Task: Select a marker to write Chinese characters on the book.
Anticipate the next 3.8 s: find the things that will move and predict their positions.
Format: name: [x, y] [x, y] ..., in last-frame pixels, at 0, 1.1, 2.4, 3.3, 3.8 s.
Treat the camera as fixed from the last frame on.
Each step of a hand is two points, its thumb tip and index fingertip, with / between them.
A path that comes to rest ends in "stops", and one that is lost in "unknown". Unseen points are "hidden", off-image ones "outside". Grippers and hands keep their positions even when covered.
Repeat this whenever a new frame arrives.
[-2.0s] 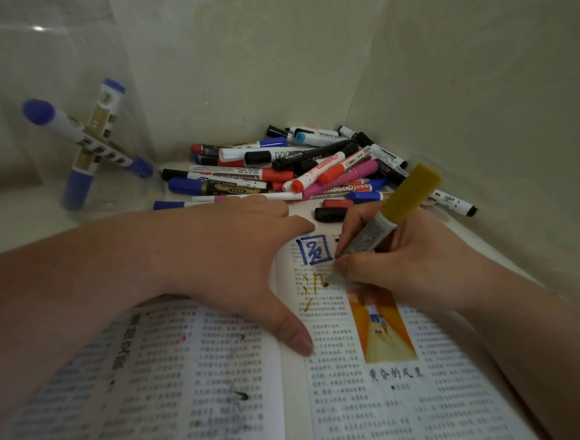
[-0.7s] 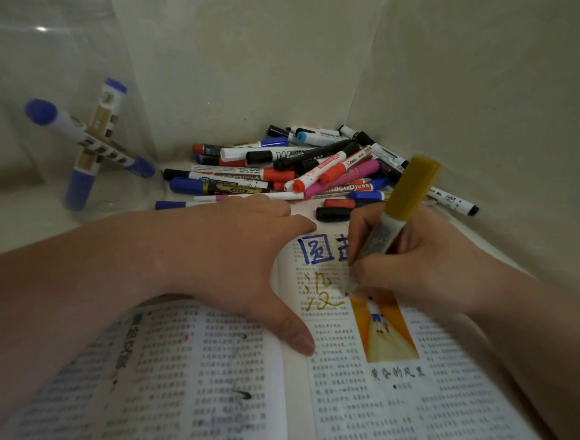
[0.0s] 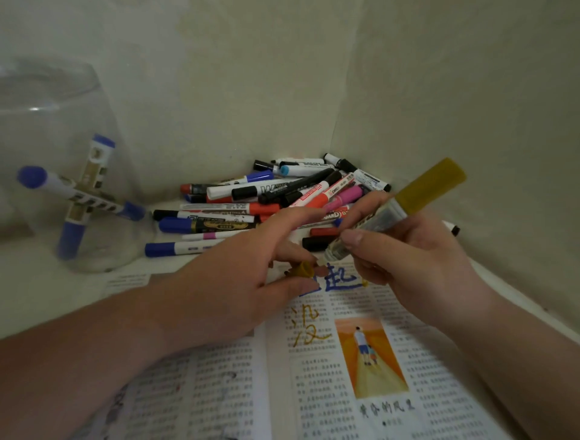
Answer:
yellow marker: [391, 212] [318, 224] outside [5, 168] [5, 168]
yellow marker cap: [302, 270] hidden outside hidden hidden
all-black marker: [319, 243] [319, 243] hidden [340, 241] [317, 253]
black marker cap: [314, 243] hidden hidden [318, 244] [272, 254]
left hand: [328, 282]/[337, 198] [313, 277]/[323, 203] [254, 237]/[259, 226] [272, 248]/[270, 247] [308, 265]/[307, 225]
right hand: [349, 235]/[347, 232] [294, 254]/[288, 256] outside [347, 249]/[333, 238] [305, 259]/[289, 250]

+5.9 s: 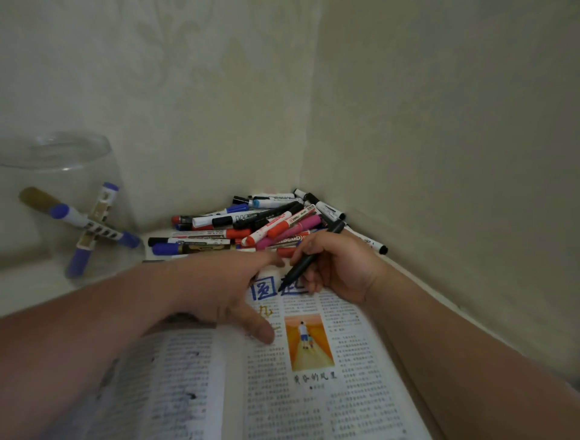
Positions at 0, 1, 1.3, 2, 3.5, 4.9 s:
all-black marker: [311, 255] [333, 258] [349, 244] [364, 270] [370, 273] [313, 203]
left hand: [279, 344]/[297, 263] [297, 327]/[302, 274] [274, 275]/[286, 267] [279, 281]/[290, 267] [280, 280]/[292, 265] [281, 263]/[292, 225]
right hand: [305, 252]/[294, 265] [322, 254]/[316, 264] [328, 257]/[321, 255] [338, 285]/[340, 287] [345, 295]/[348, 296] [293, 214]/[300, 210]

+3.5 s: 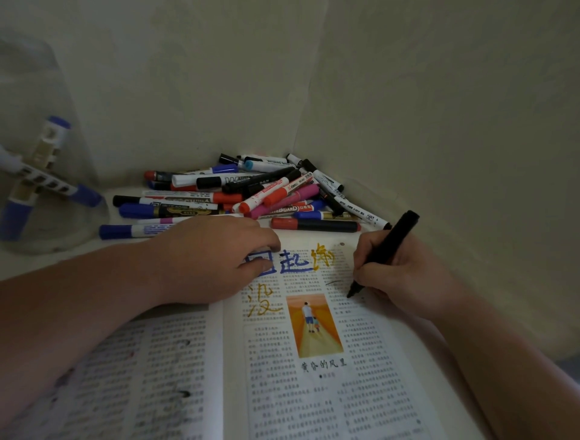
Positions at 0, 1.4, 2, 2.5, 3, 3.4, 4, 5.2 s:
all-black marker: [384, 252] [339, 168] [334, 188] [302, 218] [289, 219] [284, 223] [287, 195] hidden
black marker cap: hidden [275, 231] [282, 246] [278, 258] [276, 260] [276, 259] [263, 235] hidden
left hand: [280, 254]/[291, 238] [287, 236]/[303, 192] [291, 258]/[302, 178] [290, 263]/[295, 181] [287, 261]/[294, 190] [285, 264]/[289, 208] [280, 217]/[283, 206] unknown
right hand: [353, 274]/[358, 275] [312, 179]/[321, 174] [313, 192]/[318, 191] [286, 200]/[309, 152] [283, 190]/[285, 154] [278, 199]/[276, 163] [296, 166]/[306, 149] unknown

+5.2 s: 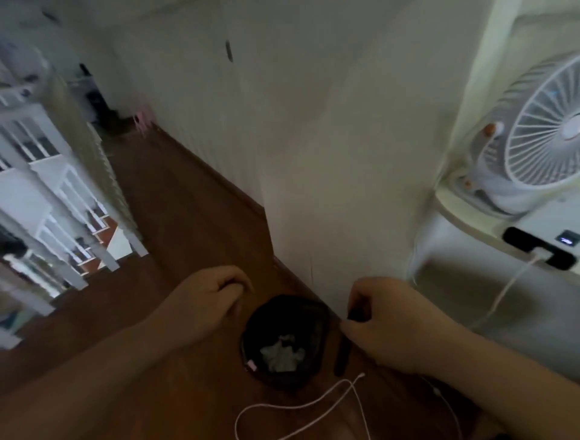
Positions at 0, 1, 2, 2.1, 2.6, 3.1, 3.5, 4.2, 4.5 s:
left hand: [239, 282]/[254, 293] [519, 226]/[546, 242] unknown
right hand: [341, 319]/[353, 317] [552, 268]/[573, 269] unknown

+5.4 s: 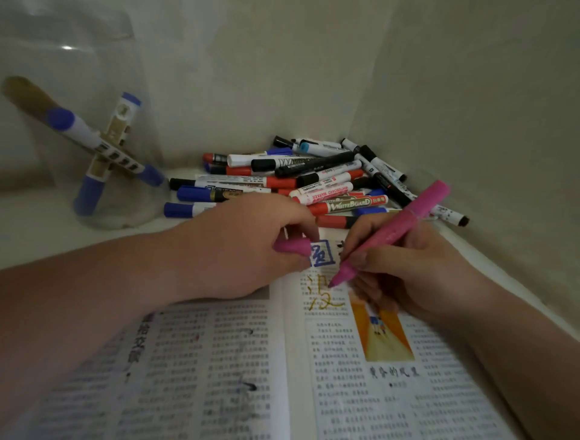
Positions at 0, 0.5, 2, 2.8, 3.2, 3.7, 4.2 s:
pink double-ended marker: [390, 233] [388, 230] [381, 253] [377, 257] [386, 249] [379, 271] [390, 253]
pink marker cap: [293, 246] [287, 234] [303, 244] stops
pink marker cap: [428, 199] [422, 193] [426, 219] [418, 224] [420, 212] [417, 234] [429, 218]
right hand: [352, 264]/[346, 263] [340, 257]/[341, 256] [333, 286]/[341, 283] [328, 292]/[335, 285] [332, 289]/[354, 282] [330, 312]/[342, 306] [337, 291]/[345, 282]

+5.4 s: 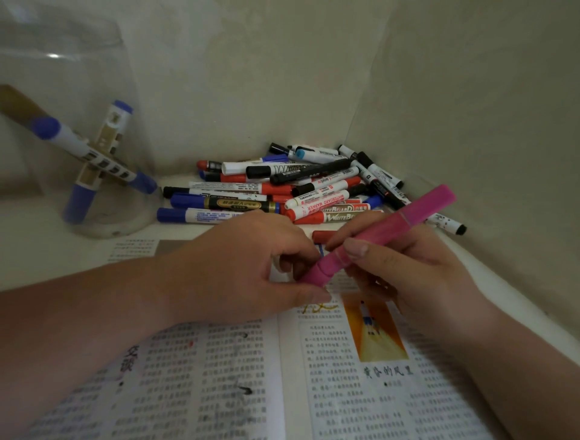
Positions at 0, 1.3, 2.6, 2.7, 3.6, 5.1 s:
pink double-ended marker: [379, 235] [319, 241] [385, 265] [378, 271] [382, 263] [382, 232]
pink marker cap: [317, 274] hidden [418, 222] [420, 243] [415, 232] [420, 202]
pink marker cap: [429, 204] [292, 214] [282, 250] [282, 252] [285, 247] [320, 279]
left hand: [336, 296]/[323, 275] [336, 263]/[335, 178] [304, 267]/[325, 254] [302, 281]/[320, 263] [289, 254]/[318, 249] [327, 293]/[355, 213]
right hand: [342, 246]/[334, 248] [326, 269]/[308, 255] [349, 292]/[339, 291] [340, 293]/[327, 299] [324, 317]/[337, 307] [327, 266]/[328, 258]

